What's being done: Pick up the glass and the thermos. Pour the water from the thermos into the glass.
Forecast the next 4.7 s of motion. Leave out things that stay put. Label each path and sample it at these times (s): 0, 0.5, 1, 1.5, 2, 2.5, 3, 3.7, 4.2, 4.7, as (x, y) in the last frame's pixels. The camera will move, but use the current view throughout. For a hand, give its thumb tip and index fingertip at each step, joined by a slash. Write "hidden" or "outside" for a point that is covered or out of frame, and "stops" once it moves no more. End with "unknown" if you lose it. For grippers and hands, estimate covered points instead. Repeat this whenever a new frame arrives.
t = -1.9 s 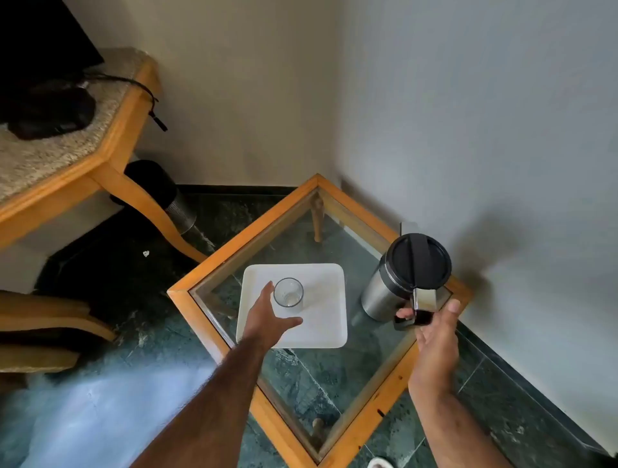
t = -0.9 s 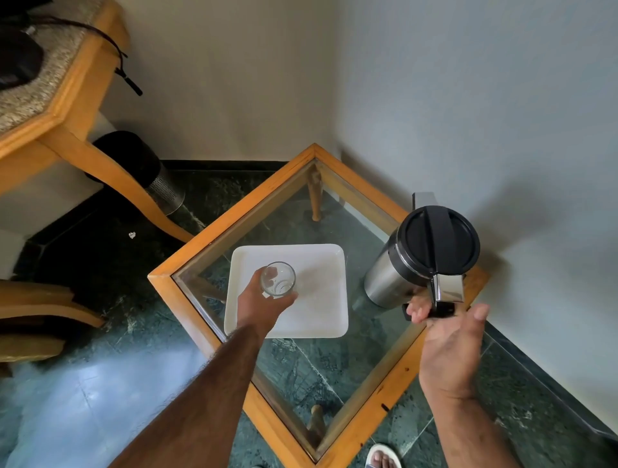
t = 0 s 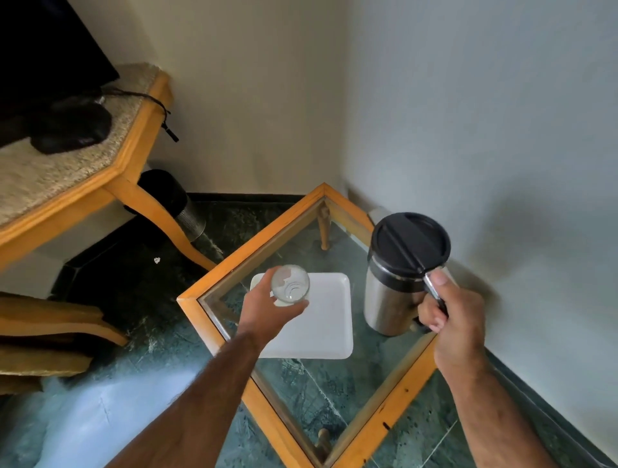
clear drinking glass: (290, 287) (235, 279) (86, 129) hidden (88, 54) (146, 129) (181, 188) (148, 218) (202, 231) (194, 237)
steel thermos with black lid: (402, 273) (492, 252) hidden hidden hidden hidden hidden hidden hidden hidden
left hand: (310, 301)/(289, 273) (286, 328)/(242, 249) unknown
right hand: (431, 272)/(441, 324) outside unknown

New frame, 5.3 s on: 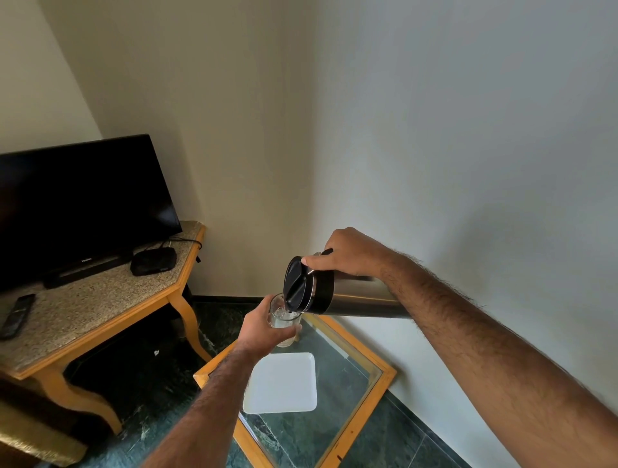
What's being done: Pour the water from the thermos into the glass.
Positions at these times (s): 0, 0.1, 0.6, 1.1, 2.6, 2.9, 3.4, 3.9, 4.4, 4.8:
steel thermos with black lid: (348, 292) (348, 292) (349, 293) (348, 293) (349, 294) (347, 292) (343, 293) (341, 292) (345, 299) (345, 310)
left hand: (303, 328)/(285, 299) (304, 328)/(286, 299) (304, 331)/(285, 301) (305, 331)/(285, 301) (305, 332)/(287, 304) (307, 332)/(289, 303) (304, 334)/(286, 305) (302, 333)/(287, 307) (304, 334)/(288, 307) (303, 337)/(285, 313)
right hand: (303, 260)/(338, 266) (303, 261)/(338, 267) (303, 261)/(337, 269) (302, 260)/(338, 266) (305, 262)/(338, 270) (302, 261)/(337, 267) (297, 264)/(333, 268) (296, 264)/(332, 269) (311, 258)/(346, 274) (357, 252)/(367, 292)

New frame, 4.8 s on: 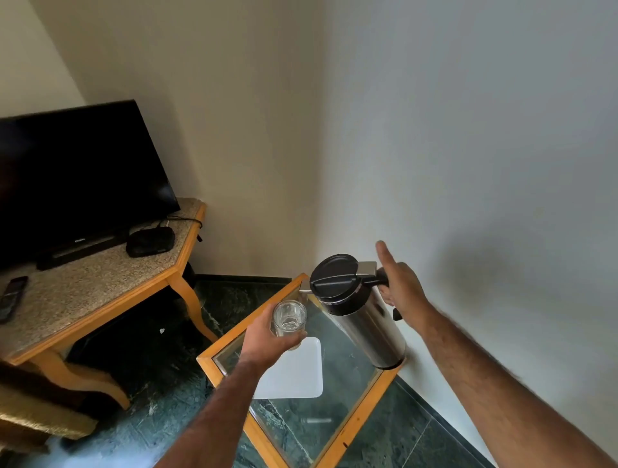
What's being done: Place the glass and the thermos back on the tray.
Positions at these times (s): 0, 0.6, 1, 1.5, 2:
clear drinking glass: (290, 320) (290, 349) (291, 363) stops
steel thermos with black lid: (358, 311) (354, 337) (358, 344) (356, 347) (354, 351)
left hand: (309, 336)/(289, 307) (303, 361)/(289, 342) (302, 372)/(288, 352) stops
right hand: (375, 243)/(385, 290) (391, 326)/(384, 343) (391, 339)/(372, 349) (390, 342)/(381, 360) (384, 346)/(380, 366)

